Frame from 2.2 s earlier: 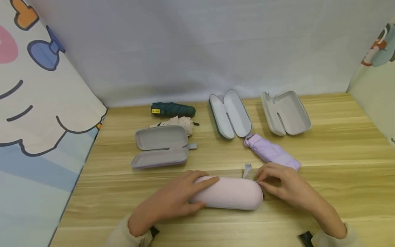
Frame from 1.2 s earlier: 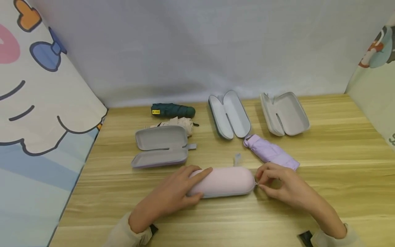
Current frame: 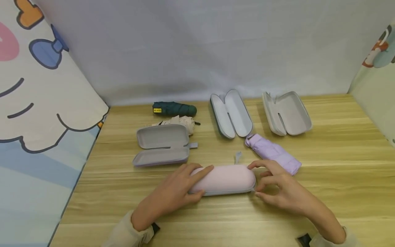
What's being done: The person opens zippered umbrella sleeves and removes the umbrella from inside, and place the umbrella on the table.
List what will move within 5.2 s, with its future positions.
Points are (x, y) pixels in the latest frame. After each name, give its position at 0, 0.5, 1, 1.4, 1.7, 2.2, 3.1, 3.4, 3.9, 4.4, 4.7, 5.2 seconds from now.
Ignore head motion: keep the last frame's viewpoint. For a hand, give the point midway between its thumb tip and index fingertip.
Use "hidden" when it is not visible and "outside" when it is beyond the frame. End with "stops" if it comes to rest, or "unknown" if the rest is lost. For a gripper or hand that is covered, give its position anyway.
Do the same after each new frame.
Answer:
pink zippered umbrella case: (220, 180) (221, 182) (225, 183) (226, 185) (227, 186) (227, 186) (227, 196) (226, 196) (228, 197) (229, 199) stops
left hand: (206, 176) (209, 179) (212, 182) (215, 183) (216, 184) (217, 186) (216, 197) (214, 189) (223, 199) (225, 202) (226, 201) (228, 198)
right hand: (250, 191) (244, 193) (240, 194) (236, 195) (234, 198) (235, 197) (241, 193) (241, 192) (241, 192) (240, 189) stops

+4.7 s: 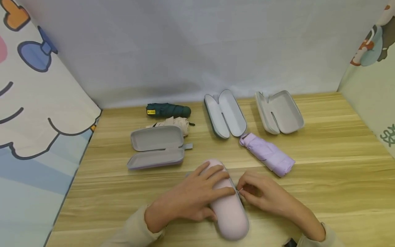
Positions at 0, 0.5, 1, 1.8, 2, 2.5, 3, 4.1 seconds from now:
pink zippered umbrella case: (226, 199) (227, 199) (227, 195) (217, 188) stops
left hand: (222, 201) (224, 198) (223, 194) (213, 184) (212, 183) (212, 179) stops
right hand: (235, 187) (236, 187) (240, 189) (241, 188) (241, 188) (244, 185) (243, 185) (239, 186)

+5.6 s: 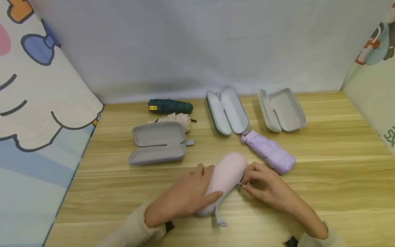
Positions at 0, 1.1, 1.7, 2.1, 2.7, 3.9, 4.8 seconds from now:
pink zippered umbrella case: (222, 184) (223, 181) (224, 183) (230, 183) (234, 182) (241, 191) hidden
mint green folded umbrella: hidden hidden hidden (221, 184) (221, 184) (231, 199) hidden
left hand: (214, 176) (215, 174) (216, 173) (226, 175) (232, 195) (235, 200) unknown
right hand: (237, 183) (231, 184) (235, 169) (240, 162) stops

